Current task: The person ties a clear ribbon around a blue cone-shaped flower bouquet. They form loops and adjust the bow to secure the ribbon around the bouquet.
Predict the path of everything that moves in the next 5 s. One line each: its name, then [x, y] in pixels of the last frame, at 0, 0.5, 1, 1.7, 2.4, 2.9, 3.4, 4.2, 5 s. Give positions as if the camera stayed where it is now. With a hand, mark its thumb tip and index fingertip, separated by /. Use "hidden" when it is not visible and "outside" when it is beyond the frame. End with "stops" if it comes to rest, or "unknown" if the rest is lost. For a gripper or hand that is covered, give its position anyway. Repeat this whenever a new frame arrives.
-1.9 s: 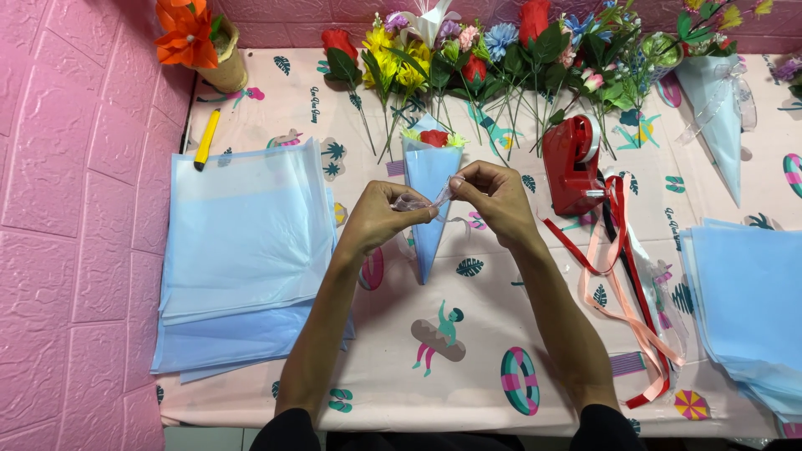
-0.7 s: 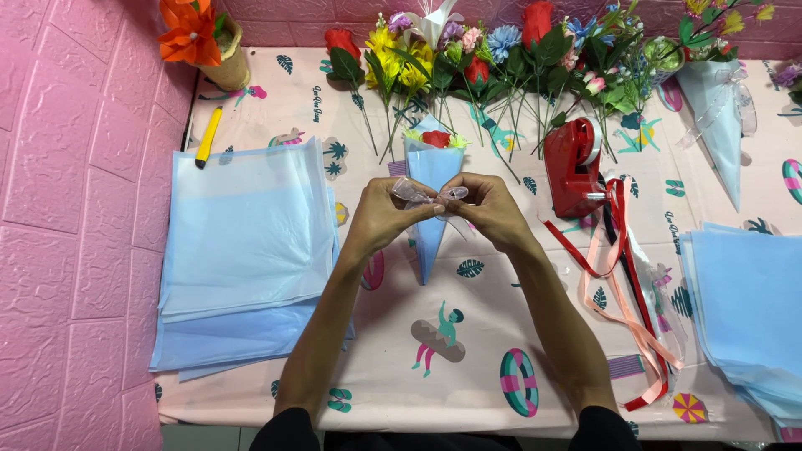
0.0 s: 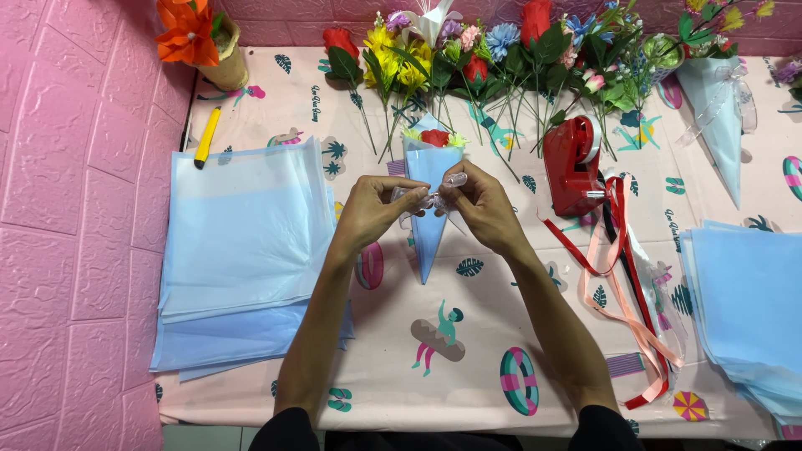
left hand: [427, 192]/[431, 184] [413, 186]/[416, 189] [426, 189]/[426, 175] [431, 203]/[424, 182] [420, 192]/[421, 190] [421, 192]/[421, 190] [427, 211]/[419, 171] [434, 209]/[430, 188] [428, 213]/[421, 203]
right hand: [434, 186]/[435, 187] [432, 188]/[432, 194] [439, 186]/[438, 187] [426, 200]/[424, 185] [430, 191]/[429, 191] [439, 189]/[434, 192] [423, 204]/[423, 187] [431, 189]/[427, 190] [422, 192]/[421, 193]

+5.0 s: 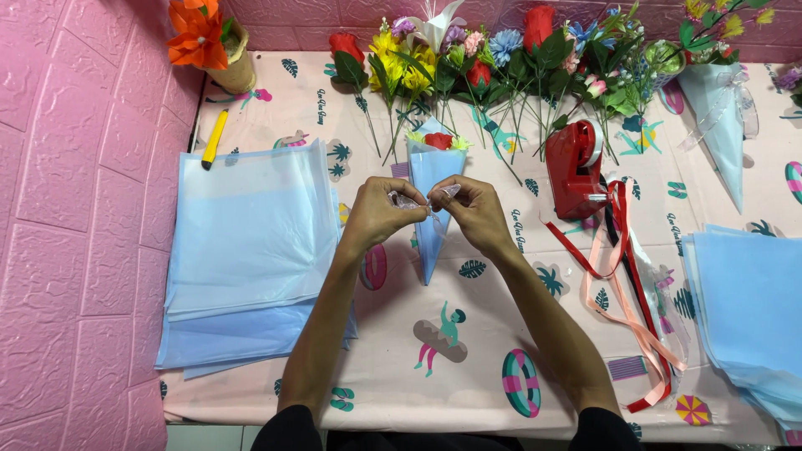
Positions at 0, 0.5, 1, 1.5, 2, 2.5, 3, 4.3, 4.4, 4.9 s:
left hand: [432, 214]/[426, 204] [434, 214]/[434, 200] [423, 195]/[418, 183] [426, 208]/[425, 170] [421, 188]/[422, 152] [418, 189]/[426, 162] [412, 178]/[427, 155] [438, 203]/[440, 195] stops
right hand: [426, 194]/[426, 195] [446, 178]/[440, 194] [434, 187]/[433, 201] [435, 207]/[437, 199] [431, 199]/[431, 199] [429, 203]/[430, 203] [429, 200]/[430, 198] [462, 196]/[461, 157] [463, 193]/[460, 160] [451, 188]/[454, 173]

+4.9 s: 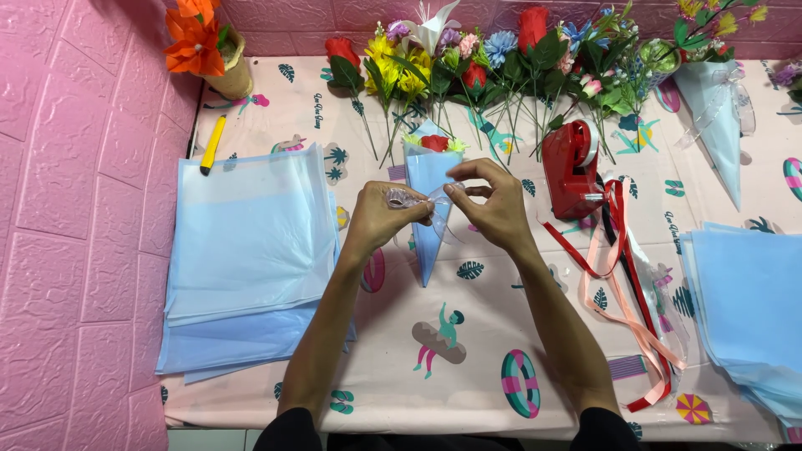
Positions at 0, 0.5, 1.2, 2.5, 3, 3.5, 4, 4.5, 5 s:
left hand: [433, 210]/[433, 202] [435, 207]/[430, 200] [431, 205]/[430, 189] [423, 204]/[421, 202] [431, 203]/[431, 191] [422, 198]/[418, 174] [420, 206]/[428, 180] stops
right hand: [446, 189]/[448, 174] [448, 195]/[449, 195] [443, 195]/[440, 185] [434, 201]/[435, 200] [434, 198]/[435, 180] [423, 217]/[424, 195] [447, 184]/[447, 173] [455, 188]/[457, 166] [451, 190]/[447, 167]

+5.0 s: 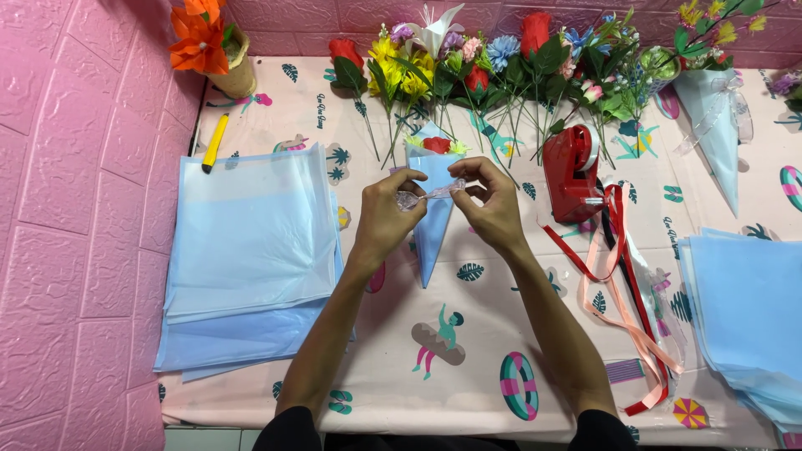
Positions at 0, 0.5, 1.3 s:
left hand: [423, 202]/[429, 178] [428, 201]/[428, 185] [444, 211]/[438, 197]
right hand: [453, 192]/[451, 169] [441, 212]/[441, 199] [443, 188]/[448, 194]

